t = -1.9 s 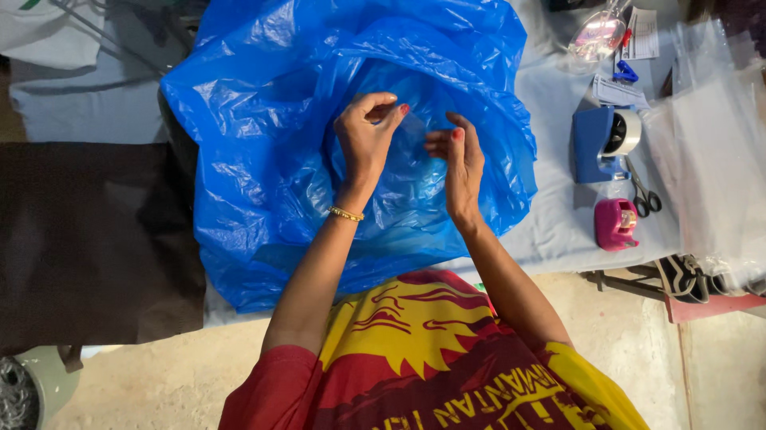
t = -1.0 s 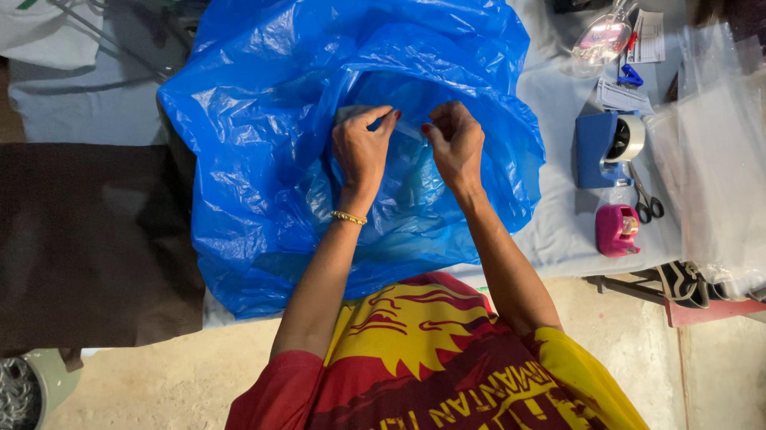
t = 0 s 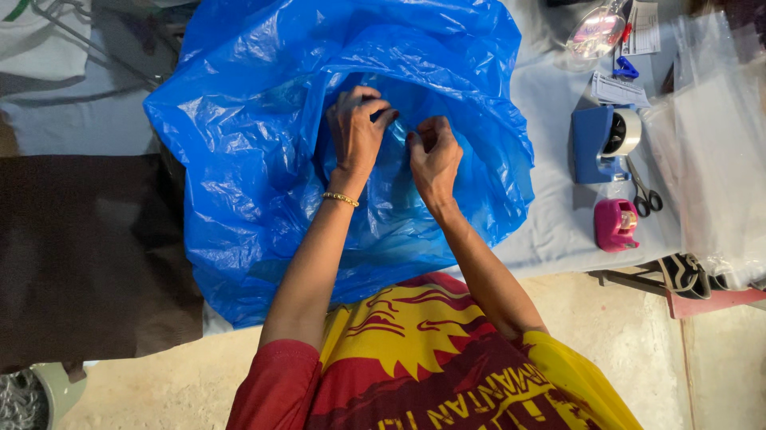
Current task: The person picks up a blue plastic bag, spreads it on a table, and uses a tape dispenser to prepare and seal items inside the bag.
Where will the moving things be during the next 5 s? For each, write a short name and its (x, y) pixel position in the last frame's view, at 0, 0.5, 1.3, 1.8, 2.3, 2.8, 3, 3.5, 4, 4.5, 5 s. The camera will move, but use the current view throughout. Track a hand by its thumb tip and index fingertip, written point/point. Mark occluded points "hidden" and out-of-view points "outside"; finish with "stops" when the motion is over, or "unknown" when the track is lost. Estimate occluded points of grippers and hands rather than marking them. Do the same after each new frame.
large blue plastic bag: (345, 147) (340, 149) (297, 121) stops
clear tape strip: hidden hidden hidden hidden hidden (602, 201) (604, 198) (612, 193) (535, 225) (440, 241) (438, 201)
left hand: (395, 112)/(388, 108) (392, 108)/(338, 72) (443, 143)/(440, 114) (596, 206)/(604, 177) (591, 196)/(595, 186) (587, 197)/(588, 189) (587, 195)/(591, 185) (576, 183)/(583, 169) (510, 199)/(521, 198) (434, 248)/(437, 220) (437, 191)/(434, 187)
right hand: (414, 133)/(423, 130) (404, 138)/(422, 132) (527, 177)/(531, 168) (613, 180)/(634, 170) (613, 185)/(628, 175) (607, 213)/(607, 200) (602, 207)/(614, 196) (616, 198)/(629, 175) (554, 226)/(568, 187) (445, 243)/(452, 209) (439, 211)/(453, 171)

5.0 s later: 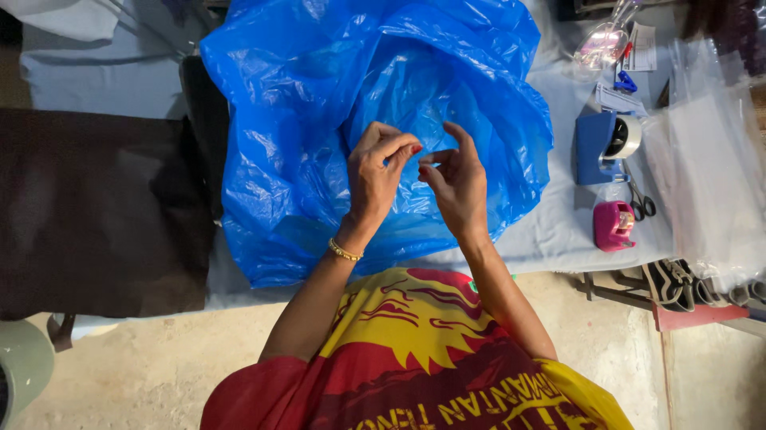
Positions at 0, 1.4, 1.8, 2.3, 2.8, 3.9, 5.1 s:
large blue plastic bag: (377, 131) (370, 132) (366, 135) (332, 128) (337, 106) stops
clear tape strip: (420, 158) (412, 110) (409, 115) hidden hidden hidden hidden
left hand: (420, 146)/(416, 142) (407, 95)/(402, 96) (406, 102)/(398, 95) (396, 92)/(369, 55) (620, 182)/(624, 172) (595, 189)/(588, 182) (617, 187)/(600, 186)
right hand: (421, 169)/(436, 132) (420, 119)/(434, 110) (412, 123)/(436, 114) (437, 137)/(442, 125) (635, 189)/(641, 185) (617, 189)/(634, 183) (601, 213)/(613, 201)

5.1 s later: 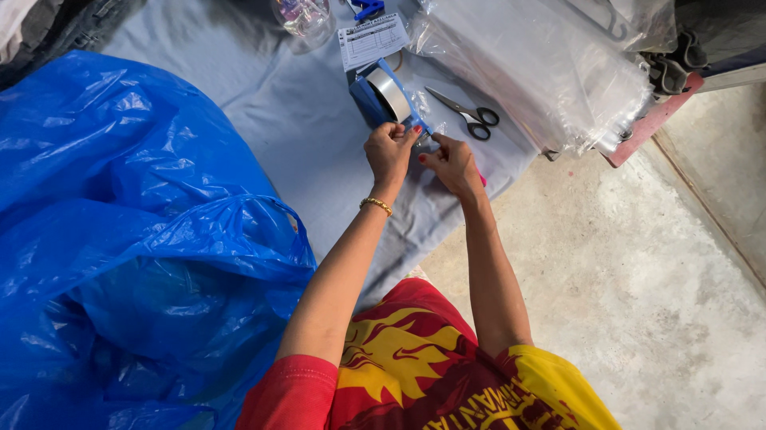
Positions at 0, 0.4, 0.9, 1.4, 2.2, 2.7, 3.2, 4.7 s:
large blue plastic bag: (132, 251) (132, 251) (132, 251) (132, 251) (132, 251) (132, 251) (208, 240) (148, 252)
clear tape strip: (425, 143) (430, 142) (437, 141) (313, 299) (176, 364) (157, 296) (166, 280) hidden
left hand: (417, 126)/(404, 133) (416, 127)/(404, 133) (420, 134)/(402, 130) (313, 290)/(317, 271) (146, 399)/(136, 406) (130, 303)/(128, 302) (144, 285)/(143, 286) (428, 181)/(418, 161)
right hand: (422, 162)/(429, 135) (429, 154)/(431, 126) (447, 140)/(437, 128) (311, 310)/(296, 274) (198, 338)/(200, 331) (172, 293)/(163, 262) (182, 275)/(166, 247) (448, 125)/(463, 101)

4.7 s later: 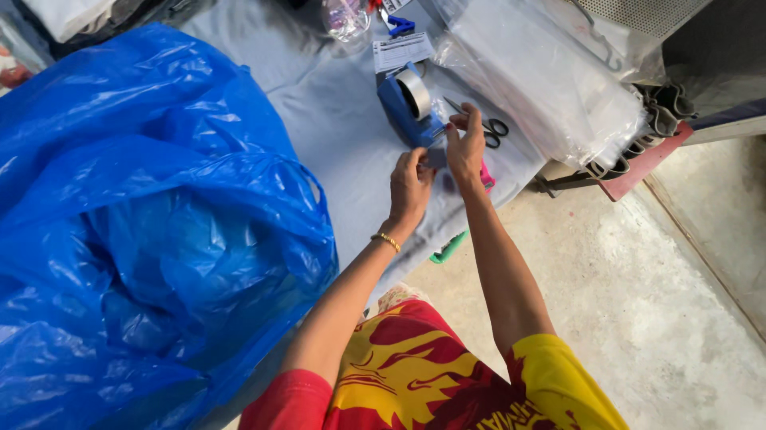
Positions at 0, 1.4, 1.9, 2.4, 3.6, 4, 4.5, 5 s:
large blue plastic bag: (150, 233) (150, 233) (150, 233) (150, 233) (150, 233) (246, 235) stops
clear tape strip: hidden (448, 139) (446, 140) (389, 181) (210, 291) (206, 283) (208, 289) hidden
left hand: (434, 167)/(426, 147) (437, 147)/(429, 126) (432, 149)/(428, 126) (368, 176)/(383, 170) (191, 295)/(185, 298) (187, 287)/(184, 292) (194, 291)/(186, 291) (203, 278)/(160, 286)
right hand: (452, 126)/(466, 105) (456, 147)/(447, 128) (446, 142)/(447, 126) (400, 181)/(392, 138) (225, 288)/(223, 262) (222, 282)/(224, 258) (217, 285)/(219, 259) (238, 282)/(232, 256)

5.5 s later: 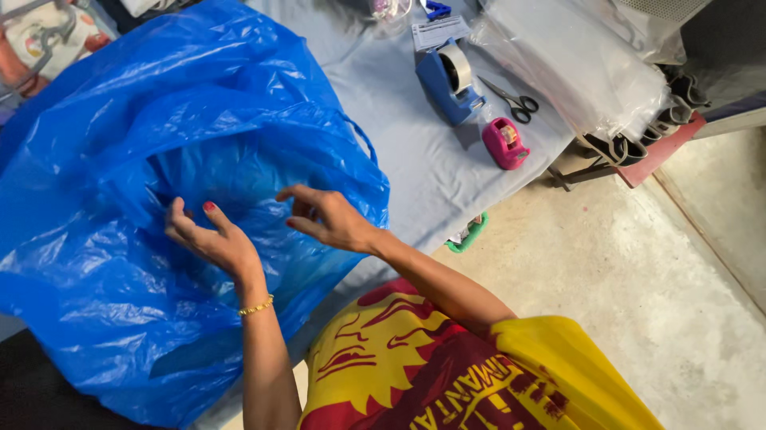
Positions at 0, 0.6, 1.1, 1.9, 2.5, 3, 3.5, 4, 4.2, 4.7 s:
clear tape strip: hidden hidden hidden (491, 122) (484, 120) (455, 150) (341, 268) (276, 261) (268, 219) (282, 208)
left hand: (210, 199)/(178, 192) (487, 127)/(477, 104) (487, 124)/(477, 113) (483, 123)/(476, 111) (459, 129)/(468, 108) (441, 143)/(434, 129) (344, 273)/(326, 267) (269, 269)/(264, 269) (253, 223)/(252, 221) (263, 207)/(268, 207)
right hand: (294, 225)/(285, 202) (485, 98)/(497, 77) (481, 102)/(492, 80) (497, 130)/(491, 114) (481, 124)/(484, 111) (466, 153)/(456, 111) (343, 265)/(322, 230) (328, 208)/(314, 193) (312, 229)/(288, 212) (298, 208)/(292, 180)

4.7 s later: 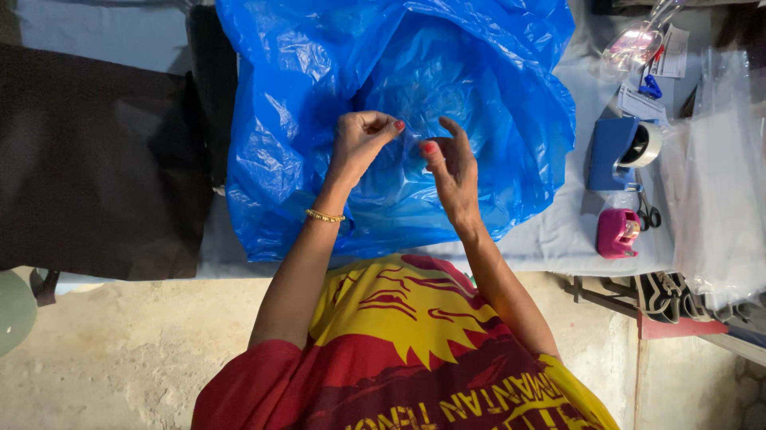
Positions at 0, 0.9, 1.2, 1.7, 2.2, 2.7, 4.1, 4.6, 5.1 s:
large blue plastic bag: (393, 122) (390, 125) (390, 126) (389, 127) (351, 105) (365, 102) stops
clear tape strip: hidden hidden hidden hidden hidden hidden (627, 223) (645, 219) (567, 234)
left hand: (400, 123)/(398, 127) (403, 126)/(391, 124) (403, 130)/(391, 129) (394, 128)/(371, 105) (416, 167)/(404, 130) (634, 236)/(649, 222) (615, 219)/(622, 206) (603, 206)/(616, 192) (565, 227)/(557, 216)
right hand: (431, 145)/(442, 122) (415, 144)/(428, 134) (413, 145)/(425, 134) (413, 145)/(426, 135) (425, 153)/(436, 136) (659, 225)/(678, 223) (621, 227)/(637, 215) (650, 220)/(671, 204) (586, 238)/(603, 204)

